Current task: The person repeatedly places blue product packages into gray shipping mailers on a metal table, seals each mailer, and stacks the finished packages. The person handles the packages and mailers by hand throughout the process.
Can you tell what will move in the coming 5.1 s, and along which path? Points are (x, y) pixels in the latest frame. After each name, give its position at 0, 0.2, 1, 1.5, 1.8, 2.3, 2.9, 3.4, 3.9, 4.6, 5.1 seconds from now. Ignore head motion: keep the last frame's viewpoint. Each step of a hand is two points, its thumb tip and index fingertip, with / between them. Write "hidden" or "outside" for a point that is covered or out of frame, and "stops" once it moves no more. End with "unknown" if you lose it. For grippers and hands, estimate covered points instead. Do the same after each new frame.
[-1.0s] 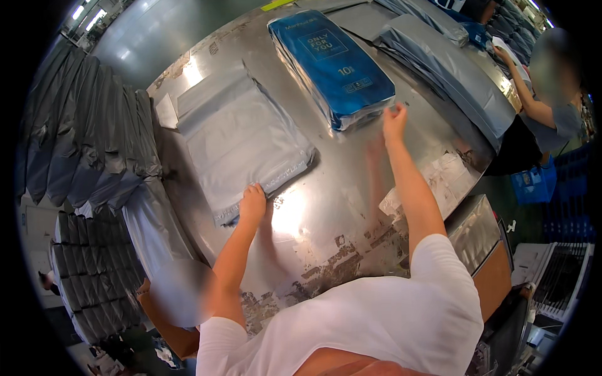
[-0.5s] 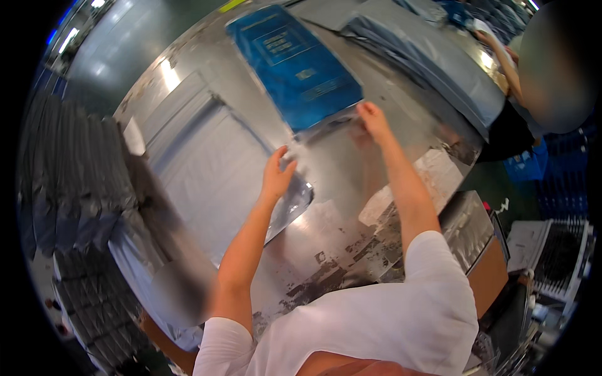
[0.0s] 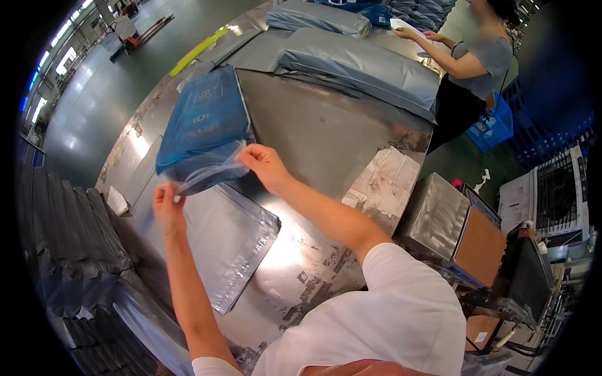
blue Manhua product package: (205, 127) (199, 192) (216, 324) (219, 325) (235, 304) (259, 278) (293, 302) (293, 302) (293, 302) hidden hidden
gray plastic shipping mailer: (218, 237) (218, 237) (218, 237) (218, 237) (218, 237) (218, 237) (189, 254) (188, 255) (209, 270) (225, 285) (228, 303)
left hand: (171, 189)/(174, 193) (187, 279)/(187, 283) (213, 368)/(218, 364) (212, 370)/(218, 368) (203, 363)/(218, 358) (278, 343)/(277, 328) (209, 286)/(208, 285) (197, 288)/(195, 286) (250, 322)/(252, 321) (283, 339)/(278, 341) (285, 345)/(281, 343)
right hand: (245, 159)/(242, 164) (261, 234)/(261, 237) (285, 314)/(288, 319) (288, 319)/(292, 325) (312, 245)/(308, 254) (310, 293)/(305, 273) (251, 232)/(248, 225) (243, 215)/(241, 212) (302, 263)/(303, 258) (341, 295)/(355, 292) (302, 339)/(299, 332)

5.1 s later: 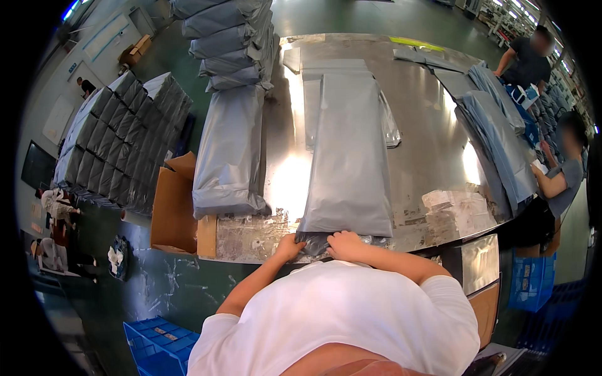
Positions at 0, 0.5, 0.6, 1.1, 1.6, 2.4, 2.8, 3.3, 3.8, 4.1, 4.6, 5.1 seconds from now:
gray plastic shipping mailer: (349, 156) (343, 167) (343, 169) (342, 175) (348, 178) (351, 154) (348, 157) (350, 155) (237, 122) (216, 139) (224, 138) (224, 138)
left hand: (305, 245)/(301, 242) (304, 243)/(303, 245) (303, 245)/(303, 247) (301, 249)/(304, 251) (287, 252)/(291, 251) (289, 199)/(292, 210) (308, 204)/(303, 211) (327, 176)/(329, 174) (199, 179)/(200, 164) (186, 172)/(190, 174) (326, 221)/(331, 206) (329, 157)/(331, 151)
right hand: (333, 246)/(337, 240) (360, 273)/(361, 266) (348, 259)/(351, 255) (332, 248)/(333, 246) (402, 317)/(402, 314) (400, 205)/(398, 215) (383, 212)/(384, 220) (389, 181)/(372, 187) (290, 166)/(296, 148) (240, 163)/(251, 155) (374, 236)/(374, 228) (374, 241)/(373, 232)

